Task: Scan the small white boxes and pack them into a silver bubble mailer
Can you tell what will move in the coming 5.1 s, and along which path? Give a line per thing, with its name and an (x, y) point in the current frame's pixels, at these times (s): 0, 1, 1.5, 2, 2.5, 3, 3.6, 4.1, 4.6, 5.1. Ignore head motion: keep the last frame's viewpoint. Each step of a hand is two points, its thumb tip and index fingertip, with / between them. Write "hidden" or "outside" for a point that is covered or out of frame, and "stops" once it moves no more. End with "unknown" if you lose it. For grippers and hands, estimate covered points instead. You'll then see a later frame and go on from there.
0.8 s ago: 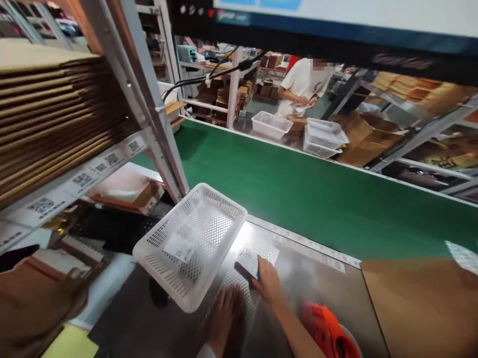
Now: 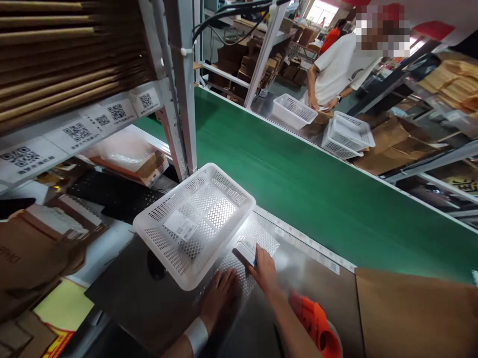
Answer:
small white box: (246, 255) (252, 260) (252, 263) (253, 260) (252, 260) (254, 263) (244, 250) stops
clear bubble wrap sheet: (240, 263) (249, 258) (250, 254) (254, 249) (253, 250) (254, 251) (242, 261) stops
right hand: (251, 264)/(252, 244) (265, 244)/(263, 244) (276, 258)/(280, 245) (246, 275)/(268, 254) (246, 275)/(266, 255) (248, 275)/(269, 254) (248, 266)/(251, 240) stops

